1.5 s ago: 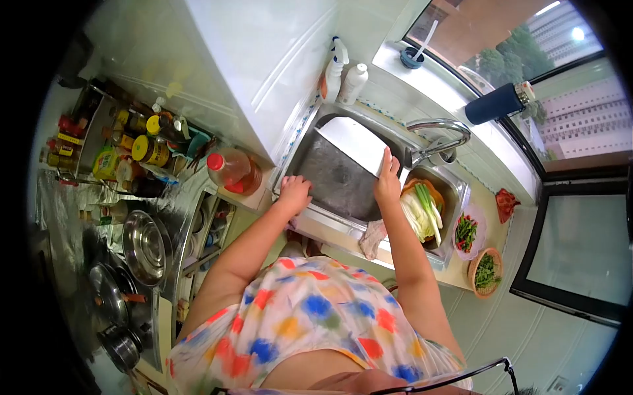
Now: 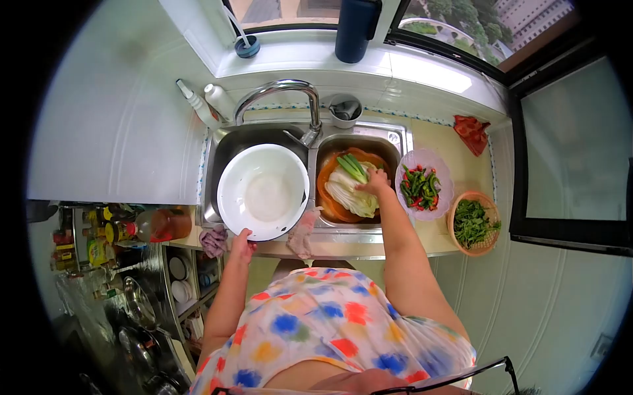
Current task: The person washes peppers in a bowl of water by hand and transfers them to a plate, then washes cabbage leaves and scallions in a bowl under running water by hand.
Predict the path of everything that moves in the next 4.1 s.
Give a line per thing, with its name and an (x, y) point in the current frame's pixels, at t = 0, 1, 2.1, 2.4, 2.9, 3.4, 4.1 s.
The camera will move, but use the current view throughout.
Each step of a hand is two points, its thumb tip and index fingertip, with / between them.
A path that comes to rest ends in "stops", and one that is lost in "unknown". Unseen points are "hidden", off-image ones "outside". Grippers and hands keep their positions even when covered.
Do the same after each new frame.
bunch of long scallions: (355, 170) (359, 170) (280, 196) stops
short green scallion piece: hidden hidden hidden (376, 164) (251, 167) stops
pile of cabbage leaves: (349, 193) (349, 193) (349, 193) (349, 193) (350, 183) (354, 185) (352, 169)
left hand: (250, 230)/(250, 229) (248, 217)/(249, 215) (246, 218)/(246, 217) (248, 217)/(248, 214) (248, 217)/(248, 215) (246, 219)/(246, 218) (243, 214)/(243, 212)
right hand: (357, 191)/(370, 167) (367, 187)/(368, 171) (373, 180)/(382, 179) (368, 177)/(379, 168) (343, 200)/(354, 174) (344, 198)/(339, 176) (359, 174)/(353, 153)

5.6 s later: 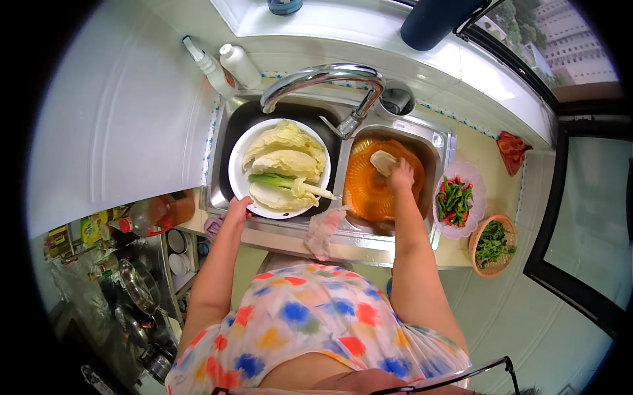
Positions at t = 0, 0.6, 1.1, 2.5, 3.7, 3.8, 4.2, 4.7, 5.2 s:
white enamel bowl: (279, 169) (284, 158) stops
pale cabbage leaf: (385, 164) (387, 173) (284, 157) (280, 161) stops
left hand: (251, 199)/(250, 195) (255, 180)/(255, 177) (259, 179)/(256, 172) (282, 195)/(284, 190) (265, 193)/(267, 187) (260, 192)/(262, 186) (250, 197)/(252, 192) (254, 198)/(255, 195) unknown
right hand: (391, 175)/(391, 168) (396, 177)/(395, 169) (299, 173)/(293, 162) (399, 208)/(404, 199) (375, 213)/(378, 205) (352, 203)/(354, 194) (314, 117)/(322, 116) (311, 120)/(321, 123) (312, 122)/(321, 125)

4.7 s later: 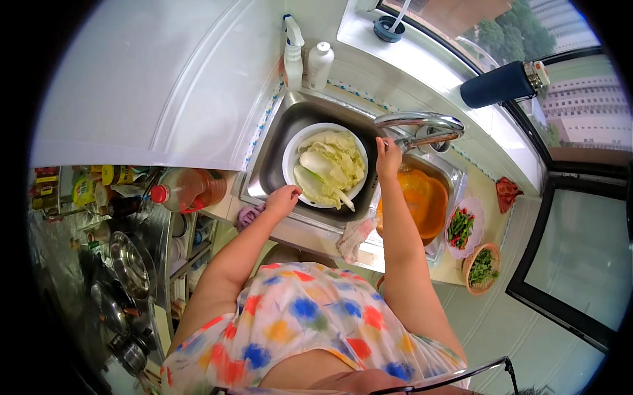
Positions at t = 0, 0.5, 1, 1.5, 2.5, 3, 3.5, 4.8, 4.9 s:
pale cabbage leaf: (319, 165) (319, 165) (318, 164) (319, 174) (326, 178) (323, 176) (354, 148) (347, 136) (357, 142)
right hand: (377, 138)/(381, 143) (378, 140)/(381, 144) (328, 172)/(330, 169) (325, 174)/(326, 171) (343, 143)/(345, 135) (342, 139)/(346, 141) (372, 124)/(370, 120) (344, 152)/(358, 129) (354, 159)/(368, 135)

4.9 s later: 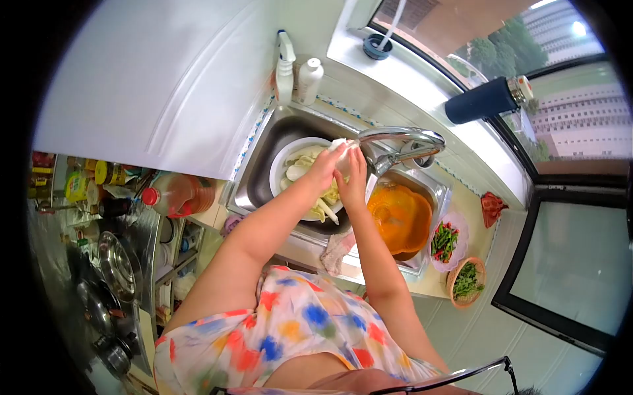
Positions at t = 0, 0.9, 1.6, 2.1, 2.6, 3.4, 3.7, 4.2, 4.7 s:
bunch of long scallions: (324, 207) (324, 207) (324, 207) (322, 201) (322, 202) (322, 203) (322, 204) (312, 197) (312, 197)
pale cabbage leaf: (342, 157) (385, 219) (390, 225) stops
pale cabbage leaf: (297, 173) (297, 173) (307, 180) (306, 179) (305, 179) (304, 181) (303, 182) (289, 175) (282, 171)
left hand: (343, 144)/(351, 144) (315, 187)/(316, 186) (294, 180)/(295, 174) (286, 173)/(281, 173) (286, 172)/(282, 162) (286, 176)/(282, 173) (283, 176)/(279, 173) (271, 182)/(273, 178) (269, 186)/(271, 183)
right hand: (338, 173)/(352, 150) (396, 234)/(398, 219) (355, 205)/(352, 197) (338, 201)/(333, 197) (333, 207)/(330, 204) (334, 209)/(331, 206) (333, 206)/(329, 204) (305, 190)/(306, 171) (285, 176)/(287, 156)

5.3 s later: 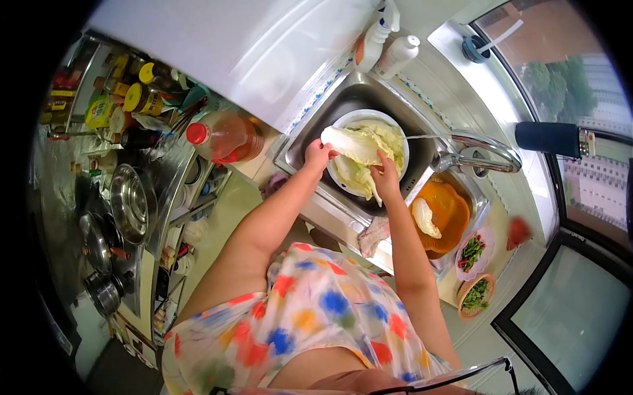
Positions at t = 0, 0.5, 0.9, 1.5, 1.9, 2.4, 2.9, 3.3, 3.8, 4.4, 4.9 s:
pale cabbage leaf: (352, 144) (391, 142) (402, 133) (406, 142) (406, 147) (414, 135) (413, 177) (428, 220) (426, 219) (430, 223) (430, 223)
pale cabbage leaf: hidden hidden hidden hidden hidden hidden (345, 165) (345, 165) (345, 165) (352, 171) (369, 162)
left hand: (330, 144)/(333, 143) (368, 134)/(369, 133) (397, 134)/(394, 125) (405, 158)/(405, 143) (417, 126)/(409, 126) (397, 148)/(400, 135) (402, 199)/(413, 183) (398, 207)/(408, 197) (374, 196)/(375, 187) (358, 190)/(364, 181) (366, 142)/(374, 139)
right hand: (372, 169)/(378, 151) (404, 171)/(410, 158) (396, 141)/(401, 132) (421, 130)/(412, 130) (422, 129)/(424, 122) (418, 133)/(431, 128) (411, 180)/(429, 171) (437, 222)/(443, 213) (435, 222)/(434, 215) (420, 210)/(418, 204) (407, 184)/(399, 179)

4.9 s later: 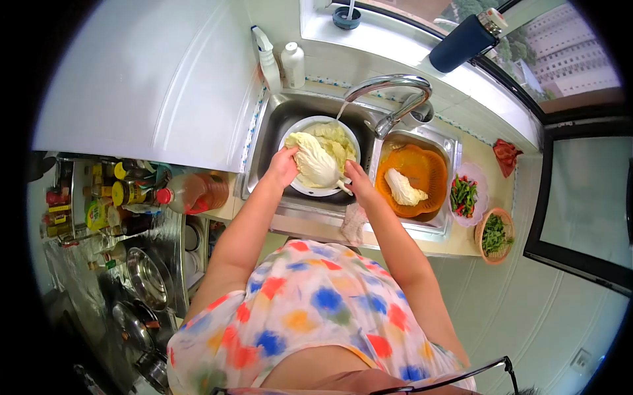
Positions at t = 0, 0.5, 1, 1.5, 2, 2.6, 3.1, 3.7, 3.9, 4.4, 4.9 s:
pale cabbage leaf: (314, 161) (326, 149) (332, 151) (330, 157) (321, 162) (313, 155) (313, 152) (333, 128) (338, 144) (332, 136) (336, 136)
left hand: (296, 146)/(304, 141) (286, 142)/(273, 129) (329, 161)/(327, 143) (332, 165)/(335, 149) (322, 162)/(327, 146) (312, 153)/(315, 141) (312, 147)/(312, 139) (332, 112)/(331, 112) (333, 115)/(324, 104) (328, 123)/(327, 113) (333, 118)/(336, 122)
right hand: (349, 161)/(346, 162) (348, 155)/(345, 149) (342, 153)/(348, 141) (340, 161)/(348, 151) (337, 153)/(338, 149) (323, 141)/(327, 140) (328, 132)/(331, 128) (337, 112)/(336, 117) (340, 113)/(340, 121) (339, 128)/(345, 116) (345, 143)/(349, 146)

